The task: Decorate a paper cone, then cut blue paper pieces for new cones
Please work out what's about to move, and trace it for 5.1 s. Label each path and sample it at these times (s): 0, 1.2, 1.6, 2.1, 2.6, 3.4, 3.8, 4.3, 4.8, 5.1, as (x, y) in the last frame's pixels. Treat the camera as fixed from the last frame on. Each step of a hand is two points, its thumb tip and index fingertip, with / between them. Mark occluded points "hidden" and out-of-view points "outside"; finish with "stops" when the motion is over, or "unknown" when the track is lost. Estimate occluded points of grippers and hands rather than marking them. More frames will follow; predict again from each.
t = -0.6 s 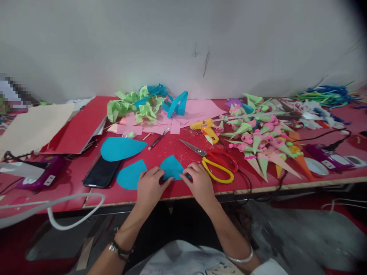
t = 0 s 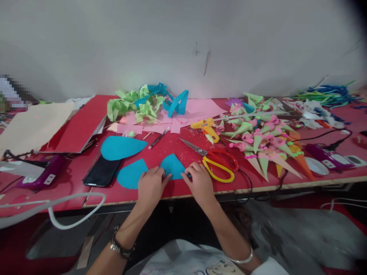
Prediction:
blue paper cone piece: (173, 167) (174, 168) (174, 168) (173, 169) (173, 170) (173, 167) (172, 172) (172, 174) (177, 172) (177, 179)
left hand: (169, 174)/(163, 180) (173, 180)/(168, 177) (170, 176)/(166, 179) (170, 178)/(167, 179) (168, 178)/(162, 183) (170, 182)/(179, 179) (155, 189)/(169, 185) (156, 202)/(167, 186) (180, 203)/(183, 180) (176, 198)/(181, 186)
right hand: (183, 173)/(186, 177) (184, 177)/(184, 178) (184, 176)/(185, 178) (185, 178)/(186, 179) (184, 177)/(188, 181) (185, 176)/(188, 180) (192, 176)/(190, 178) (188, 195)/(180, 180) (186, 198)/(176, 184) (180, 196)/(175, 190)

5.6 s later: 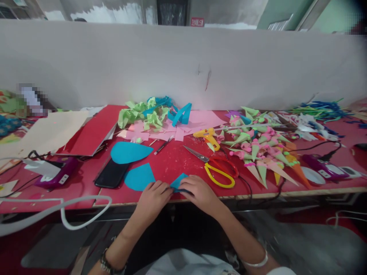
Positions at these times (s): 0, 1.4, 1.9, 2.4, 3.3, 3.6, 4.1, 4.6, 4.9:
blue paper cone piece: (178, 182) (178, 184) (179, 182) (181, 180) (180, 181) (177, 183) (176, 184) (178, 159) (184, 152)
left hand: (171, 193)/(172, 192) (161, 187)/(161, 185) (162, 196)/(172, 190) (157, 197)/(166, 191) (151, 195)/(163, 192) (156, 194)/(163, 194) (163, 187)/(164, 187) (183, 158)/(183, 165) (186, 154)/(182, 161)
right hand: (181, 193)/(177, 191) (180, 178)/(185, 180) (179, 177)/(184, 179) (172, 207)/(169, 189) (194, 199)/(189, 185) (185, 191)/(178, 176) (182, 186)/(179, 183) (186, 161)/(184, 162) (198, 156)/(197, 158)

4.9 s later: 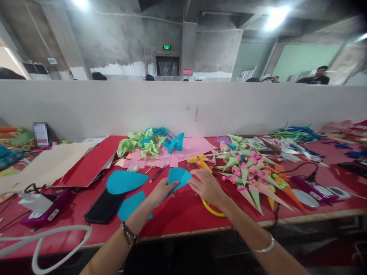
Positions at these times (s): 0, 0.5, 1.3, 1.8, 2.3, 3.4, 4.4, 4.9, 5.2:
blue paper cone piece: (178, 179) (158, 164) (161, 165) (161, 164) (160, 163) (163, 164) stops
yellow hot glue gun: (200, 161) (197, 160) (192, 168) stops
left hand: (179, 181)/(176, 188) (160, 164)/(157, 171) (165, 167)/(165, 172) (164, 166)/(164, 173) (164, 166)/(164, 173) (166, 166)/(165, 173) stops
right hand: (190, 182)/(190, 184) (200, 166)/(200, 161) (190, 174)/(190, 169) (191, 174)/(193, 173) (192, 174)/(192, 171) (194, 174)/(193, 171) stops

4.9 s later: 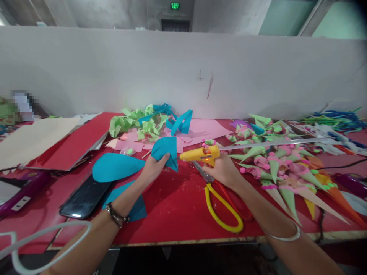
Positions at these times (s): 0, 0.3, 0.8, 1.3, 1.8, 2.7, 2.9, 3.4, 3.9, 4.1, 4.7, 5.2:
yellow hot glue gun: (204, 154) (203, 156) (203, 156) (201, 158) (203, 154) (208, 149) (208, 149) (208, 148) (205, 152) (203, 154) (205, 154) (208, 150)

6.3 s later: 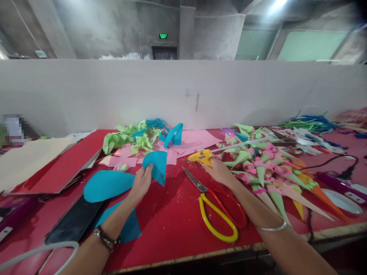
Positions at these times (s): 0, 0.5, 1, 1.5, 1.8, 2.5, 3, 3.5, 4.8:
blue paper cone piece: (157, 165) (163, 167) (165, 165) (165, 165) (173, 172) (186, 191) (179, 180) (177, 175) (183, 185)
yellow hot glue gun: (202, 157) (202, 156) (200, 156) (199, 156) (199, 152) (189, 155) (197, 154) (198, 157) (199, 159)
left hand: (153, 164)/(146, 176) (164, 169)/(158, 176) (165, 170)/(162, 174) (164, 169)/(161, 168) (167, 172)/(166, 174) (175, 182)/(176, 190) (167, 172)/(169, 180) (166, 168)/(164, 183) (174, 176)/(177, 190)
right hand: (205, 163)/(202, 159) (204, 166)/(210, 158) (205, 166)/(206, 164) (204, 165)/(204, 161) (205, 159)/(206, 163) (195, 163)/(192, 161) (201, 160)/(202, 160) (204, 163)/(208, 167) (183, 184)/(184, 188)

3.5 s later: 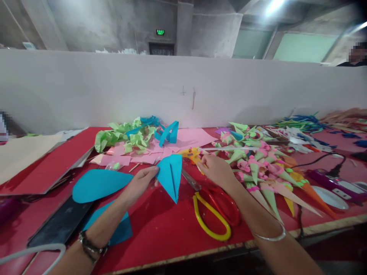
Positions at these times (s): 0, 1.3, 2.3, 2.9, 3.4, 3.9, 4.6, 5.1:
blue paper cone piece: (170, 174) (177, 184) (177, 180) (180, 187) (173, 176) (170, 170) (171, 168) (169, 165)
left hand: (159, 167)/(156, 182) (167, 175)/(170, 189) (172, 179)/(171, 188) (175, 186)/(170, 196) (171, 176)/(168, 186) (167, 171)/(166, 182) (174, 180)/(171, 188) (172, 179)/(168, 187)
right hand: (198, 162)/(202, 166) (177, 183)/(177, 187) (174, 185)/(174, 190) (175, 179)/(183, 186) (176, 179)/(181, 185) (175, 183)/(182, 187) stops

